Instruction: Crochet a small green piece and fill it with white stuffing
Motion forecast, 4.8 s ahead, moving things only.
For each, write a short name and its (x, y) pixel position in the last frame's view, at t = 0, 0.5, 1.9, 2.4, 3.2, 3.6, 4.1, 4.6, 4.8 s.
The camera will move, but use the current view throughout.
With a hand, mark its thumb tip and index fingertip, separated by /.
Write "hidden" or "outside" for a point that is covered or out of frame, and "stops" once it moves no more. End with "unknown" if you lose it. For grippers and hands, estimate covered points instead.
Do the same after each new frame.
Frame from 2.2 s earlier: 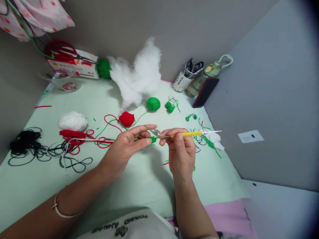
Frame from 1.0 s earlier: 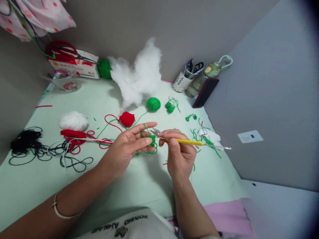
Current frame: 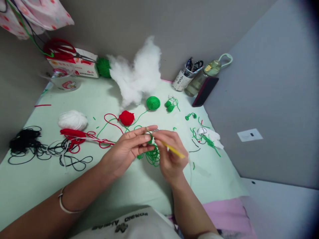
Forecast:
yellow-handled crochet hook: (173, 151) (185, 132) (236, 129) (212, 131) (189, 142) (184, 144) (189, 138) (194, 150) (190, 162)
small green crochet piece: (150, 140) (164, 136) (234, 137) (206, 133) (166, 147) (159, 142) (156, 141) (154, 139) (152, 138)
loose tangle of green yarn: (152, 155) (140, 136) hidden (62, 102) stops
left hand: (151, 135)/(156, 127) (153, 141)/(156, 134) unknown
right hand: (161, 140)/(155, 136) (175, 129)/(168, 130) (237, 128)/(243, 130) (216, 125)/(212, 126) (176, 140)/(168, 139) (165, 138)/(163, 134) (174, 134)/(168, 135) (175, 143)/(167, 140) (165, 149)/(159, 143)

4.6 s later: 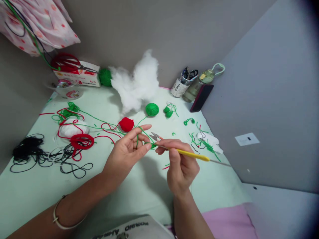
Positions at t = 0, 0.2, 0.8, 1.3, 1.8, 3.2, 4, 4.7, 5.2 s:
yellow-handled crochet hook: (189, 155) (186, 167) (182, 151) (179, 148) (186, 153) (185, 141) (183, 147) (183, 144) (171, 169)
left hand: (153, 143)/(151, 127) (154, 146)/(149, 128) (155, 144)/(156, 130) (154, 142)/(155, 132) (150, 143)/(153, 132) (154, 143)/(157, 135) (154, 143)/(156, 133) (155, 145)/(159, 136) (154, 144)/(152, 131)
right hand: (172, 148)/(164, 146) (163, 155)/(157, 149) (164, 145)/(158, 142) (166, 142)/(161, 141) (168, 148)/(159, 145) (173, 140)/(165, 141) (169, 142)/(162, 142) (168, 141)/(161, 141) (158, 152)/(151, 147)

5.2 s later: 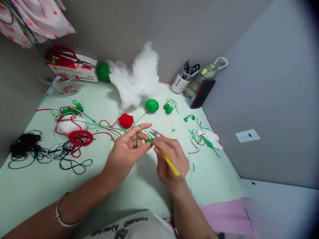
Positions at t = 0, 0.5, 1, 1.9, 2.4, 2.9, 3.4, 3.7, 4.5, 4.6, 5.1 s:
yellow-handled crochet hook: (171, 165) (181, 147) (181, 145) (164, 167) (188, 140) (186, 137) (169, 166) (181, 146) (186, 137) (188, 140) (187, 154)
left hand: (154, 140)/(152, 127) (155, 140)/(156, 129) (155, 139)/(157, 130) (153, 140)/(153, 128) (149, 136)/(153, 127) (154, 139)/(155, 130) (154, 139)/(156, 130) (156, 141)/(156, 129) (154, 139)/(156, 130) stops
right hand: (158, 149)/(151, 143) (161, 143)/(154, 139) (167, 139)/(160, 138) (156, 149)/(149, 143) (175, 137)/(166, 137) (174, 137)/(165, 138) (159, 148)/(152, 142) (162, 141)/(155, 139) (175, 137)/(166, 138) (173, 139)/(164, 139) (167, 146)/(159, 141)

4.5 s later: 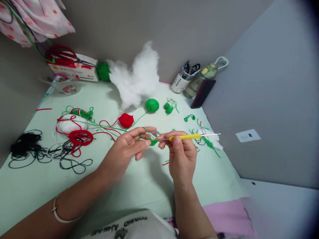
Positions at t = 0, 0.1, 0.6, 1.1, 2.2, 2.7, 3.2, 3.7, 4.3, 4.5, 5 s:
yellow-handled crochet hook: (187, 137) (189, 140) (188, 154) (174, 158) (165, 170) (178, 151) (183, 141) (162, 165) (171, 160) (187, 138) (186, 144)
right hand: (176, 137)/(167, 138) (174, 139)/(165, 139) (167, 145)/(160, 141) (162, 145)/(156, 139) (158, 149)/(149, 143) (160, 142)/(153, 138) (169, 137)/(161, 137) (158, 148)/(150, 142) (162, 144)/(156, 139) (172, 138)/(164, 137) (170, 141)/(161, 139)

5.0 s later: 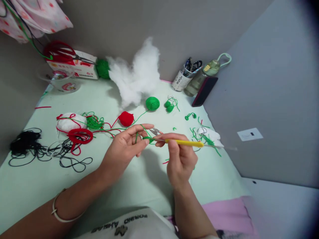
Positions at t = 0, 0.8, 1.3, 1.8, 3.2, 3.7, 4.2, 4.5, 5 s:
yellow-handled crochet hook: (186, 143) (180, 146) (181, 140) (187, 152) (182, 144) (184, 139) (186, 146) (184, 152) (176, 149)
right hand: (170, 140)/(161, 137) (161, 141)/(154, 138) (169, 136)/(161, 136) (171, 144)/(162, 139) (166, 138)/(158, 137) (170, 135)/(162, 135) (166, 143)/(158, 140) (166, 143)/(158, 140) (159, 141)/(152, 137)

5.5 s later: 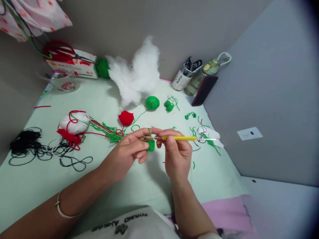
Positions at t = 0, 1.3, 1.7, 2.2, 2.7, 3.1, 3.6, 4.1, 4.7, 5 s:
yellow-handled crochet hook: (181, 138) (189, 139) (189, 136) (186, 136) (192, 144) (189, 147) (190, 140) (187, 146) (188, 135) (161, 163)
small green crochet piece: (151, 145) (153, 141) (153, 142) (154, 140) (152, 139) (149, 139) (149, 138) (148, 137) (150, 139) (147, 139)
left hand: (151, 142)/(160, 131) (156, 139)/(155, 138) (155, 139)/(155, 127) (155, 137)/(152, 119) (154, 137)/(150, 120) (151, 138)/(146, 115) (152, 134)/(154, 123) (151, 134)/(155, 127) (150, 137)/(153, 126) (154, 137)/(155, 127)
right hand: (170, 135)/(162, 135) (176, 135)/(166, 136) (176, 135)/(167, 137) (174, 134)/(165, 135) (178, 139)/(167, 137) (170, 143)/(160, 140) (173, 138)/(164, 136) (167, 140)/(161, 135) (175, 134)/(165, 135) (156, 146)/(149, 140)

